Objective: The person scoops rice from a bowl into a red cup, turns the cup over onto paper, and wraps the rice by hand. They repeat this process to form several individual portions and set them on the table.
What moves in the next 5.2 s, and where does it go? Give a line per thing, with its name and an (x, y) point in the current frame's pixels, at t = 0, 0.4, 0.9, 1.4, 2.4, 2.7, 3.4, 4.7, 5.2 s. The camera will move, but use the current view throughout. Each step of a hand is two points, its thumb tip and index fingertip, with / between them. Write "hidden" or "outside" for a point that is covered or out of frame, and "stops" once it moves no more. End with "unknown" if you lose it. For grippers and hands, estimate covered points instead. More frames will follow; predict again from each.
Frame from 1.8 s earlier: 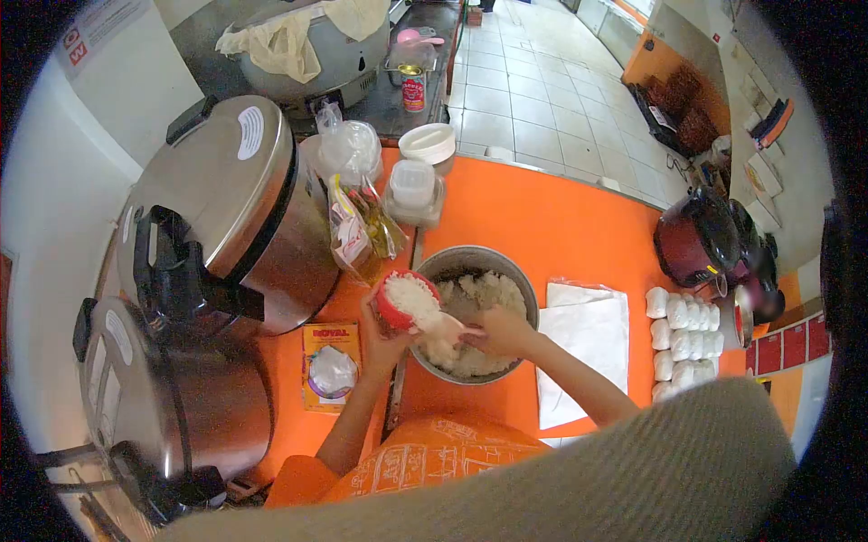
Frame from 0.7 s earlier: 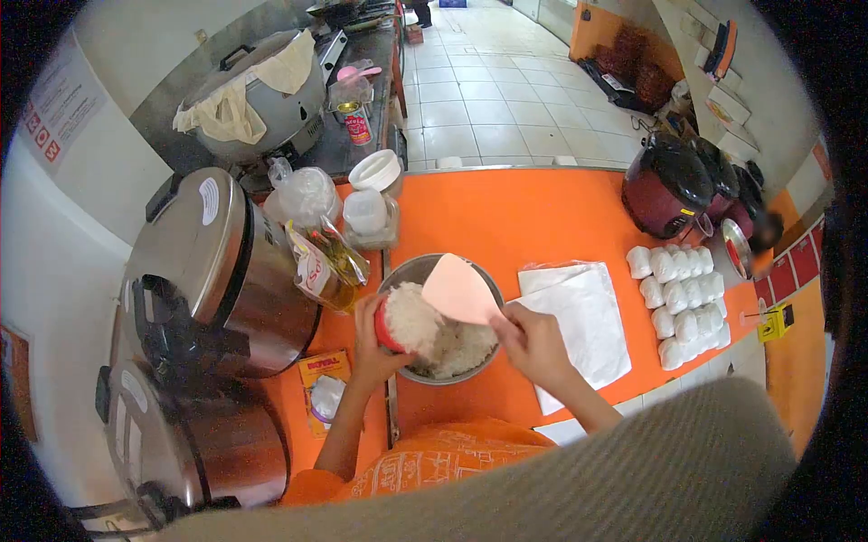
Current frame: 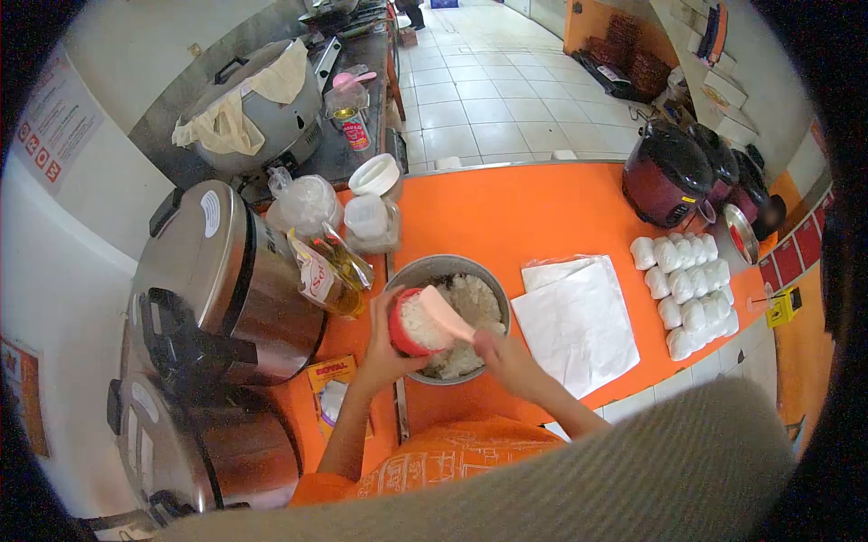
red plastic cup: (415, 322) (411, 320) (418, 329) (417, 330) (540, 358) (582, 333) (612, 304) (640, 285) (640, 285)
pink rice paddle: (448, 316) (446, 302) (435, 328) (442, 324) (482, 328) stops
white wrapping paper sheet: (576, 329) (576, 329) (576, 329) (576, 329) (576, 329) (576, 329) (571, 337) (573, 353) (582, 352)
left hand: (435, 357)/(400, 289) (433, 354)/(392, 290) (437, 356)/(408, 296) (443, 354)/(398, 304) (544, 403)/(492, 303) (589, 377)/(585, 343) (576, 400)/(579, 393) (547, 365)/(534, 359) (599, 350)/(585, 322)
right hand: (477, 336)/(478, 349) (480, 325)/(477, 344) (459, 352)/(462, 366) (471, 353)/(465, 366) (573, 330)/(537, 329) (582, 345)/(584, 314) (615, 317)/(623, 278) (622, 338)/(625, 344) (635, 364)/(632, 354)

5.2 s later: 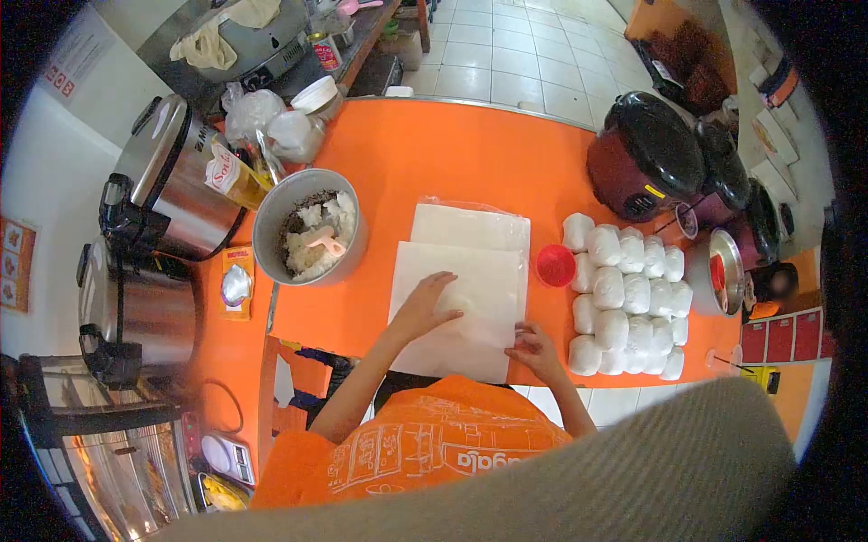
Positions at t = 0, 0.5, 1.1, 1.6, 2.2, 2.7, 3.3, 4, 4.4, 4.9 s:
white wrapping paper sheet: (457, 312) (456, 309) (456, 318) (456, 307) (462, 319) (520, 318) (640, 322) (677, 335) (672, 293) (672, 293)
left hand: (458, 314)/(452, 276) (460, 311)/(451, 272) (424, 329)/(433, 323) (426, 313)/(432, 297) (443, 314)/(446, 304) (489, 310)/(502, 302) (510, 352)/(525, 319) (492, 303)/(495, 288) (744, 434)/(770, 392) (461, 380)/(535, 277)
right hand: (507, 351)/(511, 338) (495, 267)/(495, 247) (492, 335)/(485, 328) (487, 311)/(490, 304) (475, 328)/(483, 316) (530, 313)/(504, 299) (661, 326)/(649, 307) (685, 332)/(688, 335) (604, 296)/(617, 282) (545, 286)/(553, 276)

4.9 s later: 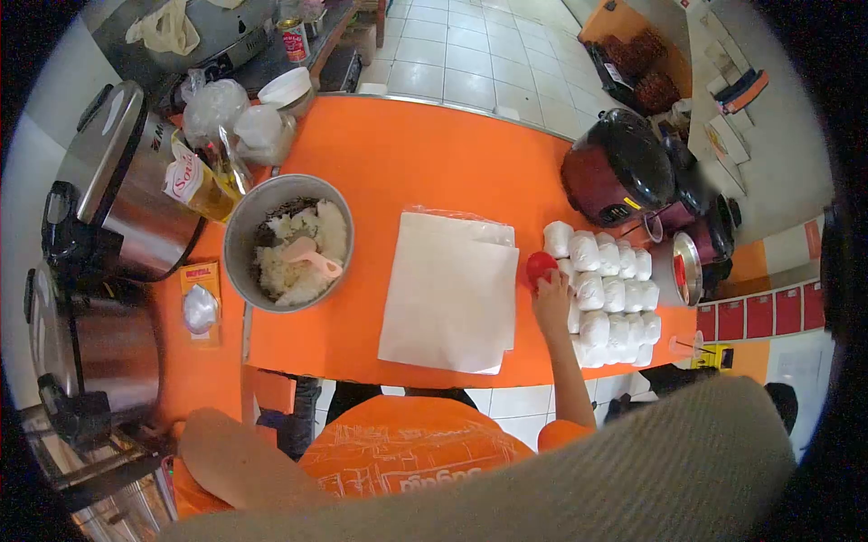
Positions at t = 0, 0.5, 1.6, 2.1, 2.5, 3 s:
red plastic cup: (540, 271) (282, 220) (232, 209) (223, 208) (221, 208) (263, 244)
pink rice paddle: (309, 256) (309, 256) (287, 277) (299, 263) (300, 269) (291, 243)
left hand: (640, 418)/(673, 334) (126, 260)/(162, 226) (245, 224)/(210, 192) (238, 223)/(203, 192) (236, 227)/(201, 194) (272, 277)/(258, 226)
right hand: (533, 293)/(541, 283) (297, 259)/(291, 235) (284, 278)/(304, 274) (299, 256)/(314, 250) (294, 263)/(309, 266) (285, 270)/(299, 269)

